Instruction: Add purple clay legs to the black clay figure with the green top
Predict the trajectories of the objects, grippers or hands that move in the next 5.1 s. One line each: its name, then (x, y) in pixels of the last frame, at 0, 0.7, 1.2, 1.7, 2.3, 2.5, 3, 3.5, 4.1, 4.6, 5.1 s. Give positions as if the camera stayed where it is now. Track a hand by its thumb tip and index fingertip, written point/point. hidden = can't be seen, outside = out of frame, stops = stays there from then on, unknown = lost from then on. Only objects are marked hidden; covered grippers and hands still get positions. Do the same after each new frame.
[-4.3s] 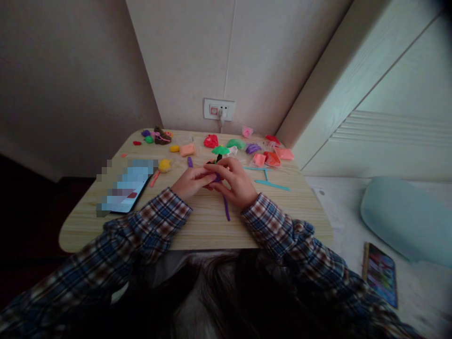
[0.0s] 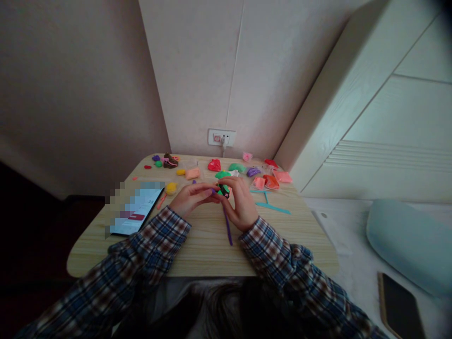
purple clay piece: (213, 192) (210, 192) (209, 193) (214, 194) (216, 200) (216, 203) (213, 194) (207, 188) (210, 191) (209, 187) (217, 196)
left hand: (215, 191)/(217, 191) (214, 191)/(214, 186) (214, 192)/(210, 188) (215, 194)/(213, 189) (219, 202)/(212, 188) (220, 201)/(215, 186) (216, 194)/(215, 191) (211, 185)/(211, 188) (213, 189)/(211, 188) (212, 187)/(210, 189) (219, 191)/(212, 201)
right hand: (220, 197)/(217, 184) (227, 194)/(217, 191) (227, 193)/(218, 190) (227, 194)/(217, 190) (209, 209)/(201, 193) (210, 206)/(203, 194) (216, 198)/(215, 190) (223, 192)/(219, 190) (224, 193)/(218, 192) (224, 193)/(218, 194) (213, 203)/(214, 192)

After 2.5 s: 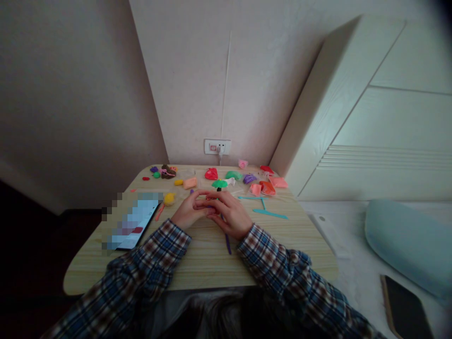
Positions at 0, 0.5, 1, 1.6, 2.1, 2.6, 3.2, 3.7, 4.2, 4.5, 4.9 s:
purple clay piece: (214, 212) (211, 203) (205, 198) (208, 200) (206, 197) (214, 205) stops
left hand: (217, 210)/(212, 196) (213, 203)/(212, 200) (208, 195)/(208, 197) (210, 199)/(209, 198) (209, 196)/(207, 198) (216, 201)/(209, 210) (207, 191)/(209, 202) (209, 192)/(210, 198) (216, 206)/(215, 201) (217, 207)/(218, 208) (218, 214)/(217, 212)
right hand: (208, 215)/(201, 204) (213, 207)/(212, 199) (220, 201)/(216, 199) (221, 201)/(215, 201) (221, 202)/(215, 203) (210, 212)/(211, 201) (218, 202)/(215, 206) (218, 202)/(215, 205) (213, 210)/(208, 207) (215, 207)/(209, 202) (218, 207)/(208, 202)

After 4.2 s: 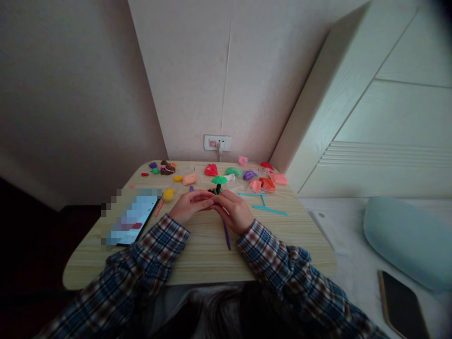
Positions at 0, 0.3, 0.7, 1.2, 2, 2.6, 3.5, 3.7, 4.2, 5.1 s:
purple clay piece: (214, 200) (215, 200) (211, 200) (204, 192) (207, 201) (209, 209) (210, 203) (209, 204) (204, 202) (212, 203)
left hand: (215, 202)/(214, 197) (216, 203)/(217, 204) (217, 209)/(216, 208) (211, 198)/(207, 198) (216, 205)/(220, 200) (213, 202)/(212, 201) (212, 199)/(216, 197) (211, 197)/(210, 198) (208, 193)/(209, 196) (218, 206)/(212, 201)
right hand: (212, 206)/(207, 203) (214, 203)/(208, 198) (217, 203)/(207, 197) (223, 196)/(213, 196) (217, 203)/(207, 199) (223, 199)/(213, 197) (223, 198)/(214, 197) (224, 197)/(214, 197) (224, 197)/(215, 197) (230, 193)/(222, 187)

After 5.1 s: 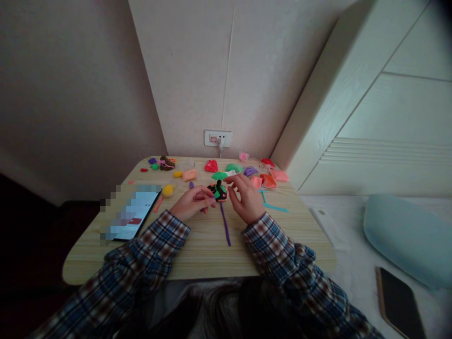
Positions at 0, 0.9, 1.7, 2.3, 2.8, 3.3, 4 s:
purple clay piece: (212, 199) (209, 215) (235, 209) (260, 236) (249, 220) (239, 207) (241, 211)
light blue plastic clay knife: (273, 207) (268, 209) (267, 198) (268, 199) (269, 198) (259, 203) (248, 206)
left hand: (218, 202)/(212, 197) (208, 219)/(211, 211) (236, 213)/(236, 208) (257, 245)/(263, 232) (248, 219)/(249, 217) (238, 226)/(242, 217) (239, 234)/(245, 219)
right hand: (231, 189)/(222, 183) (273, 210)/(274, 210) (272, 200)/(268, 200) (272, 204)/(267, 196) (273, 203)/(268, 196) (261, 209)/(256, 199) (259, 214)/(246, 204)

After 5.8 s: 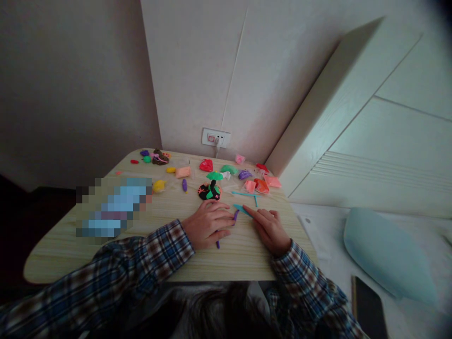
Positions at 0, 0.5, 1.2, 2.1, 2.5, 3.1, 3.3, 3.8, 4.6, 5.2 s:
light blue plastic clay knife: (242, 209) (241, 213) (242, 213) (243, 217) (238, 217) (234, 215) (244, 221) (232, 213) (237, 221) (230, 220)
left hand: (230, 234)/(236, 225) (230, 231)/(236, 226) (229, 229)/(235, 227) (228, 226)/(227, 229) (228, 226)/(227, 229) (228, 225)/(227, 227) (227, 222)/(224, 226) (226, 217)/(224, 221) stops
right hand: (254, 220)/(243, 206) (254, 222)/(243, 211) (256, 222)/(244, 211) (258, 224)/(245, 213) (254, 224)/(240, 212) (250, 224)/(237, 213) (259, 230)/(246, 218) (245, 221)/(232, 210) (252, 231)/(238, 219) (247, 230)/(232, 218)

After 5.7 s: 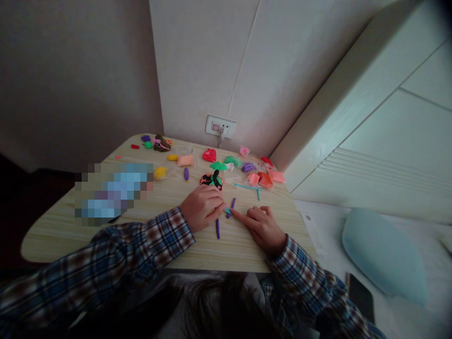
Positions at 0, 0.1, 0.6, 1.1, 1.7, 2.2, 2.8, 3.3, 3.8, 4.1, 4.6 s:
purple clay piece: (231, 207) (236, 210) (231, 208) (239, 212) (234, 207) (243, 219) (242, 214) (241, 211) (239, 209) (231, 206) (233, 207)
light blue plastic clay knife: (231, 212) (235, 215) (234, 211) (237, 219) (233, 214) (238, 225) (236, 221) (237, 220) (238, 221) (232, 214) (240, 208)
right hand: (246, 223)/(232, 211) (250, 226)/(237, 213) (247, 222)/(232, 208) (253, 230)/(239, 217) (251, 228)/(236, 216) (254, 235)/(239, 221) (253, 234)/(239, 220) (254, 234)/(241, 219) (254, 237)/(241, 220) (250, 229)/(237, 214) (252, 221)/(241, 207)

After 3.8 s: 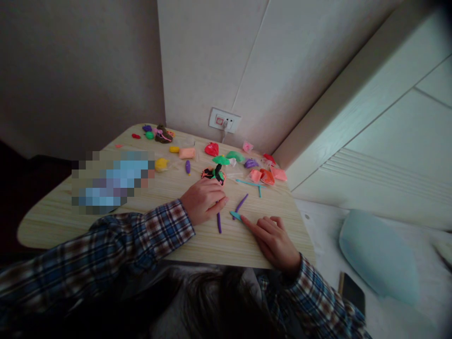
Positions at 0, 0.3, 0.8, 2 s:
light blue plastic clay knife: (238, 217) (233, 209) (241, 204) (248, 200)
right hand: (254, 233)/(241, 216) (250, 225)/(238, 209) (253, 217)/(242, 203) (256, 214)/(247, 199)

